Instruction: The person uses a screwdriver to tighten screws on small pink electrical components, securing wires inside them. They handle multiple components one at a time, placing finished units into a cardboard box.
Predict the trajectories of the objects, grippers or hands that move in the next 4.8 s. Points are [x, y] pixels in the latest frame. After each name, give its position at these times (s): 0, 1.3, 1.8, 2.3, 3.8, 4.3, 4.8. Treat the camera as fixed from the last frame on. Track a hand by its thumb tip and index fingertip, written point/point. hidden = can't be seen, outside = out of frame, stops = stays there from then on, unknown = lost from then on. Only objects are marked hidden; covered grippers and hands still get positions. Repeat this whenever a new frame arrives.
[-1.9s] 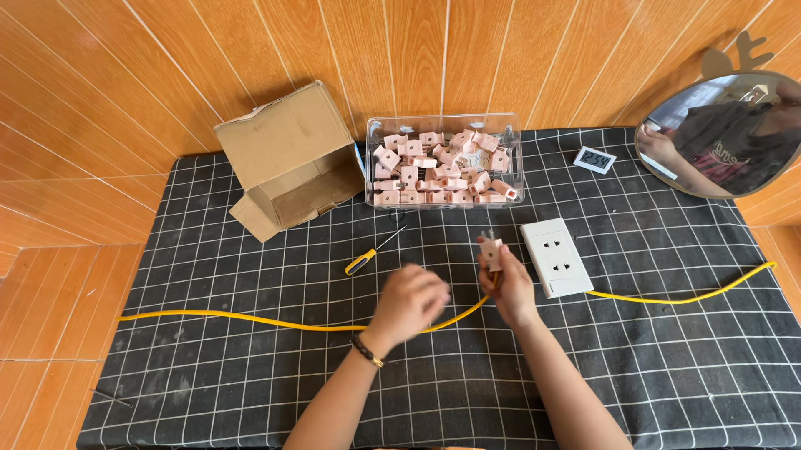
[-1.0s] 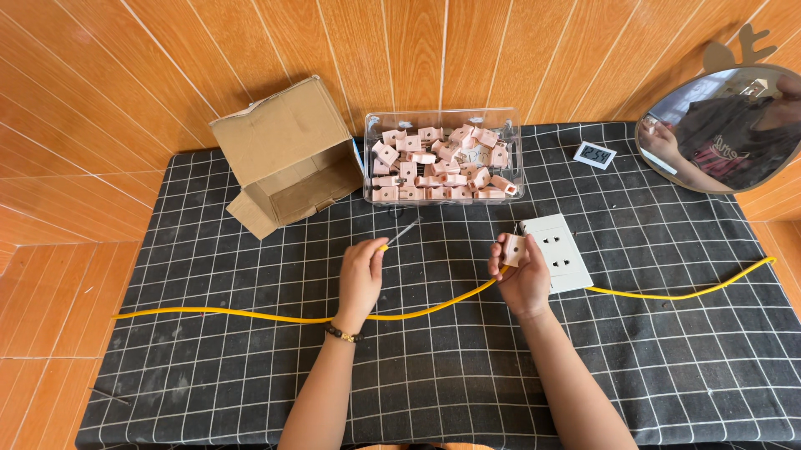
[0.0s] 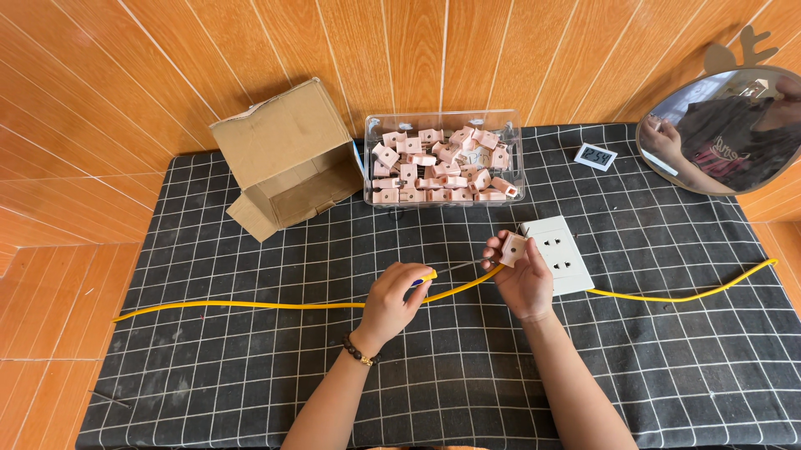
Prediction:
pink plug housing base: [514, 250] [504, 259] [499, 259] stops
pink plug housing cover: [512, 249] [503, 259] [496, 259] [488, 262] stops
right hand: [532, 239]/[499, 232] [517, 243]/[484, 236] [506, 248]/[483, 236] [484, 260]/[481, 241] [480, 259]/[479, 238] [467, 262]/[462, 248] [503, 253]/[476, 259]

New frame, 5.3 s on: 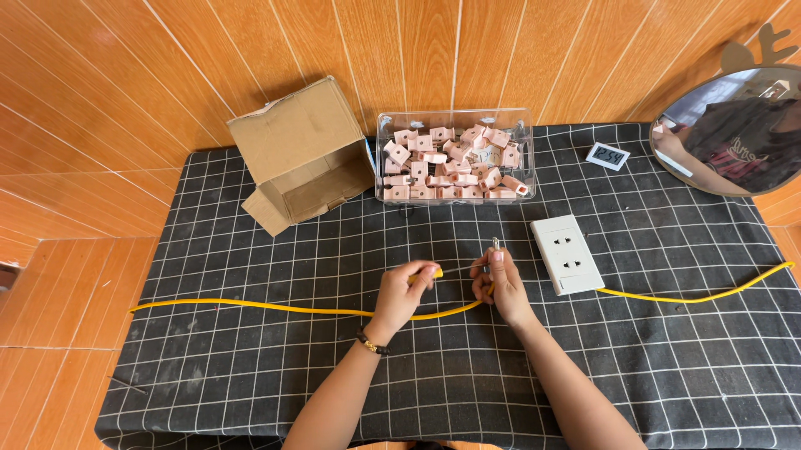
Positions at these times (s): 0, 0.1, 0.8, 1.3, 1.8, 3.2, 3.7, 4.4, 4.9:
yellow-handled screwdriver: [442, 273] [442, 276] [441, 268] [438, 269] [439, 272] [435, 268] [431, 259] [455, 276] [459, 325]
pink plug housing base: [496, 260] [496, 260] [495, 261] [489, 261] [489, 261] [499, 257] [499, 254] [501, 255] [497, 240]
pink plug housing cover: [491, 261] [491, 261] [490, 263] [484, 264] [484, 264] [494, 259] [494, 256] [441, 328] [441, 328]
metal plug prong: hidden hidden hidden hidden hidden hidden hidden [506, 249] [467, 265]
metal plug prong: hidden hidden hidden hidden hidden hidden hidden [500, 250] [463, 270]
left hand: [433, 266]/[438, 265] [431, 268]/[438, 273] [433, 274]/[437, 256] [431, 267]/[435, 261] [425, 261]/[432, 266] [427, 262]/[431, 265] [431, 264]/[430, 257] [449, 284]/[451, 271] [458, 312]/[459, 301]
right hand: [500, 249]/[480, 262] [500, 249]/[480, 261] [497, 249]/[478, 260] [492, 250]/[477, 261] [491, 250]/[476, 262] [494, 246]/[484, 248] [506, 242]/[492, 238] [513, 240]/[495, 232] [498, 255]/[495, 225]

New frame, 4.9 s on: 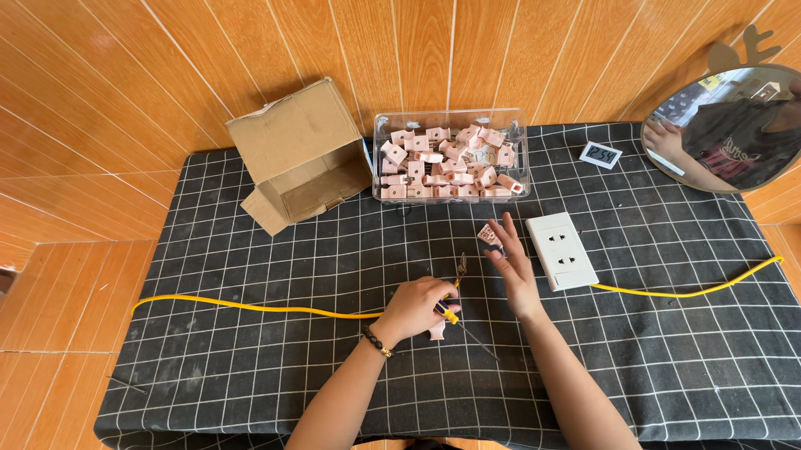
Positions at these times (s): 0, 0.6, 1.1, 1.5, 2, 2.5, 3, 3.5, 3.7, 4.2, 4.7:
yellow-handled screwdriver: [456, 321] [434, 282] [420, 268] [420, 274] [449, 296] [450, 295] [446, 289] [445, 288] [447, 291] [445, 282] [421, 263]
yellow electrical cable: [313, 311] [301, 308] [297, 306] [301, 308] [306, 313] [306, 314] [306, 312] [305, 311] [305, 311] [305, 307] [306, 299]
pink plug housing cover: [437, 328] [437, 328] [436, 328] [459, 288] [480, 252] stops
metal plug prong: [463, 262] [427, 250] [413, 235] [420, 240] [453, 264] [454, 269] [452, 273] [463, 261] [462, 255] hidden hidden
metal plug prong: [459, 267] [424, 257] [415, 245] [422, 249] [451, 271] [451, 267] [447, 260] [447, 261] [449, 265] [455, 267] [478, 256]
left hand: [455, 309]/[456, 298] [428, 278]/[417, 275] [422, 262]/[415, 261] [434, 270]/[426, 267] [452, 292]/[447, 285] [450, 295]/[446, 284] [445, 286]/[442, 278] [445, 285]/[442, 278] [448, 287]/[444, 280] [452, 287]/[445, 261] [418, 271]/[421, 258]
right hand: [493, 251]/[490, 222] [464, 278]/[463, 277] [423, 338]/[426, 335] [437, 311]/[421, 296] [467, 261]/[454, 256] [453, 268]/[451, 264] [456, 268]/[455, 264] [466, 258]/[466, 251] [466, 258]/[468, 238] [464, 260]/[452, 258] [486, 248]/[477, 243]

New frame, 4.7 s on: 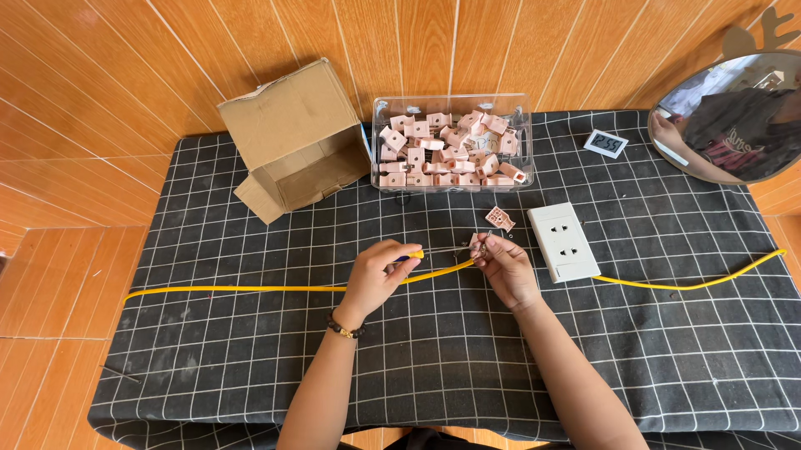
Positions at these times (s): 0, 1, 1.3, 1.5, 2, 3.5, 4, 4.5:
yellow-handled screwdriver: [422, 254] [423, 262] [422, 260] [422, 257] [423, 258] [392, 241] [436, 285] [435, 276]
yellow electrical cable: [303, 289] [303, 293] [301, 294] [301, 293] [301, 293] [279, 273] stops
metal plug prong: [479, 246] [471, 250] [468, 250] [469, 249] [470, 249] [471, 245] [450, 268] [447, 273]
left hand: [418, 261]/[422, 248] [417, 258]/[419, 259] [413, 246]/[417, 251] [424, 261]/[424, 249] [420, 261]/[425, 254] [395, 242]/[385, 244] [435, 277]/[451, 266] [432, 273]/[439, 268]
right hand: [488, 239]/[478, 233] [471, 248]/[467, 245] [469, 250]/[465, 247] [473, 248]/[468, 245] [472, 247]/[467, 245] [473, 249]/[469, 241] [447, 273]/[447, 265] [450, 267]/[447, 261]

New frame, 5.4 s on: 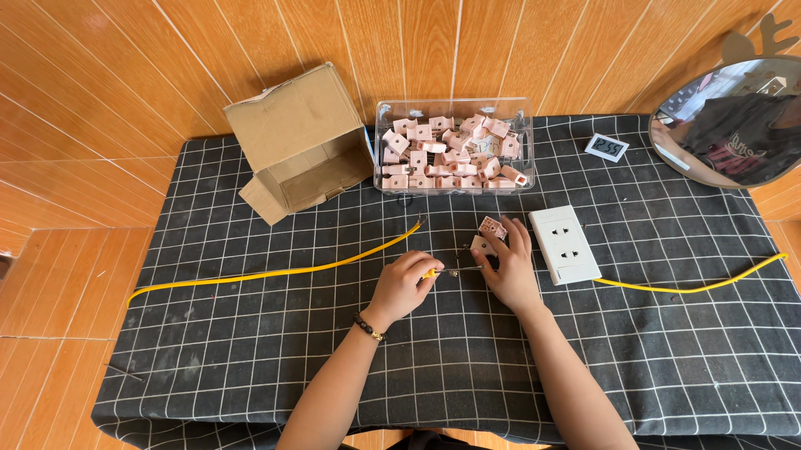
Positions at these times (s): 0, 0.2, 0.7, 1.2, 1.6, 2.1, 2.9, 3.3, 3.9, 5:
yellow-handled screwdriver: [437, 271] [437, 271] [437, 272] [437, 271] [433, 267] [434, 270] [436, 272] [427, 255] [438, 251] [441, 261]
pink plug housing base: [493, 228] [491, 228] [489, 240] [492, 244] [463, 262] [455, 275] [454, 280] [476, 253] [491, 245] [493, 251]
metal plug prong: [451, 271] [451, 271] [453, 272] [452, 271] [449, 267] [450, 270] [449, 273] [470, 242] [485, 235] [485, 236]
left hand: [433, 274]/[440, 267] [434, 274]/[440, 267] [434, 274]/[441, 268] [435, 273]/[441, 267] [434, 267]/[440, 262] [436, 269]/[443, 266] [433, 271]/[441, 266] [431, 261]/[432, 237] [433, 260]/[430, 250] [437, 266]/[435, 261]
right hand: [472, 249]/[484, 232] [472, 251]/[482, 229] [489, 248]/[483, 238] [494, 245]/[488, 232] [463, 261]/[451, 256] [446, 278]/[439, 266] [448, 279]/[439, 269] [474, 247]/[463, 246] [485, 243]/[483, 235] [485, 248]/[491, 236]

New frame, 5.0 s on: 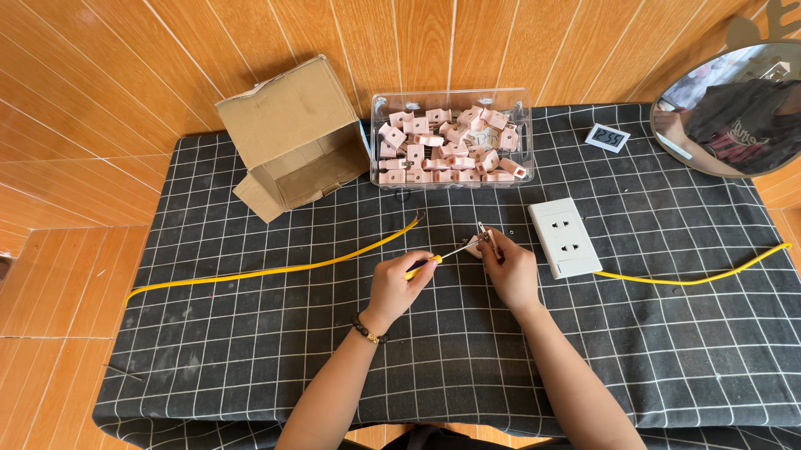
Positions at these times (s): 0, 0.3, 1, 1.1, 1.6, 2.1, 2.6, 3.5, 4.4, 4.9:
yellow-handled screwdriver: [439, 257] [440, 255] [439, 256] [438, 254] [438, 258] [445, 262] [433, 256] [437, 256] [441, 261] [454, 290]
left hand: [435, 263]/[433, 257] [433, 259]/[438, 251] [431, 256]/[434, 250] [433, 259]/[437, 253] [429, 259]/[429, 243] [445, 267]/[446, 262] [423, 258]/[424, 256] [431, 260]/[434, 246] [442, 267]/[439, 249] [449, 288]/[451, 280]

